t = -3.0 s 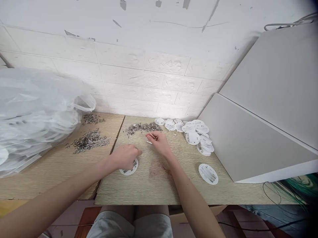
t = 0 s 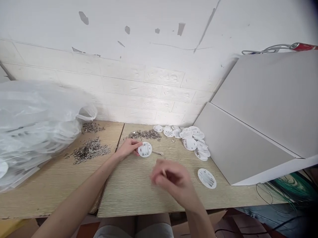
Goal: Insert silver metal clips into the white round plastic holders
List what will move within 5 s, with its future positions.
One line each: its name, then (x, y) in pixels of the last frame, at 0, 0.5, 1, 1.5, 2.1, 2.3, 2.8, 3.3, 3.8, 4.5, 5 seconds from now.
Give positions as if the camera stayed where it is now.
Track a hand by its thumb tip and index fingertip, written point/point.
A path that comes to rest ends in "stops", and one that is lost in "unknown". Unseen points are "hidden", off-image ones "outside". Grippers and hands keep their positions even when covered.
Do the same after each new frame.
white round plastic holder: (145, 149) (147, 150) (213, 176) (208, 176) (210, 176) (207, 172) stops
white round plastic holder: (190, 143) (190, 143) (190, 143) (190, 143) (190, 143) (190, 143) (188, 142) (145, 144) stops
thin wooden stick: (164, 174) hidden hidden hidden hidden hidden hidden (148, 156) (162, 144) (161, 144) (157, 147)
left hand: (145, 144)/(145, 146) (146, 144)/(142, 152) (147, 144)/(145, 149) (147, 145)/(145, 150) (147, 146)/(145, 150) (147, 146)/(145, 150) (147, 146)/(145, 150) (144, 139)/(145, 147) (145, 141)/(144, 141) stops
right hand: (152, 174)/(150, 180) (147, 157)/(144, 156) (216, 181)/(214, 178) (203, 183)/(205, 180) (204, 181)/(210, 173) (198, 160)/(201, 153) (188, 144)/(191, 141) (145, 146)/(143, 147) (165, 142)/(159, 138) (164, 142)/(160, 143) (153, 142)/(151, 143)

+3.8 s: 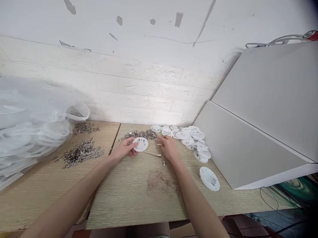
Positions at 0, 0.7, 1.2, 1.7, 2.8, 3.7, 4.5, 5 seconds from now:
thin wooden stick: (160, 145) (159, 145) (154, 148) (157, 146) hidden hidden hidden (153, 148)
small silver metal clip: hidden hidden (148, 142) (145, 146) (145, 146) (146, 146) (144, 146) (143, 147)
left hand: (141, 143)/(140, 143) (142, 144)/(142, 143) (144, 146)/(142, 141) (142, 147)/(136, 141) (141, 146)/(141, 142) (144, 148)/(145, 145) (138, 144)/(140, 145) (141, 146)/(143, 149)
right hand: (163, 143)/(157, 138) (162, 143)/(157, 144) (150, 143)/(147, 144) (145, 145)/(144, 146) (145, 147)/(145, 147) (147, 147)/(146, 145) (144, 146)/(144, 145) (143, 148)/(143, 149)

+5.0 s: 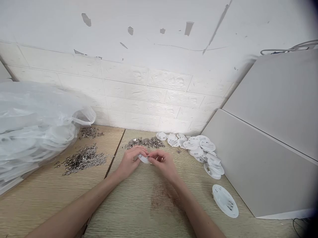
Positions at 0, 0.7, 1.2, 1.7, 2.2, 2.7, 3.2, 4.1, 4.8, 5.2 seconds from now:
white round plastic holder: (144, 159) (144, 159) (143, 160) (144, 160) (145, 160) (147, 159) (147, 162) (149, 163) stops
thin wooden stick: (158, 159) (158, 160) (158, 162) (161, 160) (168, 155) (167, 156) (156, 164) (161, 159) stops
small silver metal clip: (148, 156) (148, 158) (147, 159) (147, 160) (153, 154) (155, 150) (151, 154) hidden hidden hidden
left hand: (145, 155)/(148, 158) (145, 155)/(148, 159) (145, 155)/(148, 160) (146, 157)/(149, 160) (146, 157)/(148, 160) (150, 158)/(151, 152) (152, 159)/(152, 155) (151, 156)/(153, 157) stops
right hand: (148, 158)/(148, 158) (149, 158)/(148, 159) (148, 160)/(146, 161) (148, 162)/(148, 163) (152, 155)/(154, 156) (156, 151)/(154, 152) (153, 156)/(150, 157) stops

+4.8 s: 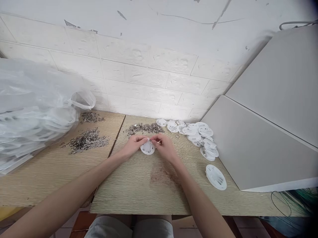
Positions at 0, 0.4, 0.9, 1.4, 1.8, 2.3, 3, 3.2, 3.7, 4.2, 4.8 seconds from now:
white round plastic holder: (148, 146) (148, 147) (148, 147) (147, 148) (147, 148) (151, 143) (149, 142) (148, 140) (147, 139) (149, 142) (147, 141)
thin wooden stick: (160, 142) (160, 142) (159, 142) (161, 141) (161, 141) (160, 142) (158, 144) (160, 142) (168, 137) (169, 137) (164, 138)
left hand: (151, 139)/(152, 142) (151, 139)/(152, 141) (152, 139)/(153, 141) (151, 140)/(151, 143) (151, 141)/(150, 143) (151, 139)/(153, 137) (148, 134)/(153, 134) (146, 131)/(152, 133) (149, 137)/(149, 129) (152, 149)/(156, 135) (147, 147)/(154, 132)
right hand: (153, 141)/(149, 141) (154, 141)/(150, 141) (152, 141)/(150, 140) (150, 140)/(150, 141) (150, 141)/(150, 142) (155, 137)/(153, 139) (155, 137)/(155, 141) (155, 137)/(155, 141) (160, 132)/(160, 136) (157, 135)/(155, 133) (154, 138)/(154, 138)

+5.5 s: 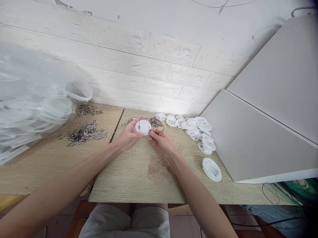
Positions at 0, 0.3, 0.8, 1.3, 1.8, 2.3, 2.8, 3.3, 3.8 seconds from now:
white round plastic holder: (143, 127) (142, 130) (139, 131) (139, 131) (139, 131) (140, 131) (142, 127) (145, 133) (146, 138)
thin wooden stick: (161, 132) (159, 134) (152, 139) (151, 140) (147, 145) (158, 140) (155, 144) (161, 133) (155, 138)
small silver metal clip: (150, 130) (147, 132) (144, 134) (144, 134) (147, 131) (151, 128) (152, 129) (153, 129) (150, 132)
left hand: (145, 132)/(144, 117) (142, 125)/(146, 121) (138, 122)/(142, 121) (139, 122)/(140, 123) (137, 122)/(139, 123) (139, 119)/(140, 122) (135, 117)/(145, 124) (149, 133)/(149, 134) (152, 133)/(151, 136)
right hand: (149, 131)/(150, 133) (146, 132)/(147, 134) (145, 135)/(145, 136) (144, 135)/(144, 137) (144, 136)/(142, 138) (152, 130)/(150, 131) (146, 135)/(143, 136) (154, 129)/(154, 130) (152, 132)/(150, 134)

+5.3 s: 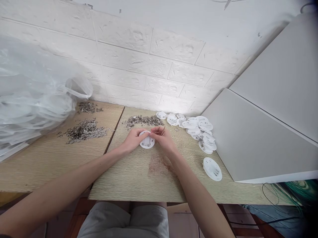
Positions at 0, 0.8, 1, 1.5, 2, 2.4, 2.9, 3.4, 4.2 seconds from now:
thin wooden stick: (163, 130) (166, 129) (166, 129) (165, 129) (159, 135) stops
left hand: (151, 133)/(151, 137) (149, 133)/(150, 129) (149, 133)/(150, 132) (149, 133)/(148, 131) (147, 133)/(147, 131) (147, 133)/(147, 133) (150, 134)/(148, 131) (152, 133)/(151, 127) (151, 131)/(149, 127)
right hand: (149, 133)/(152, 131) (151, 130)/(152, 129) (151, 130)/(152, 129) (151, 130)/(151, 129) (152, 131)/(149, 130) (151, 132)/(149, 131) (150, 132)/(149, 134) (155, 129)/(155, 132) (153, 130)/(153, 131)

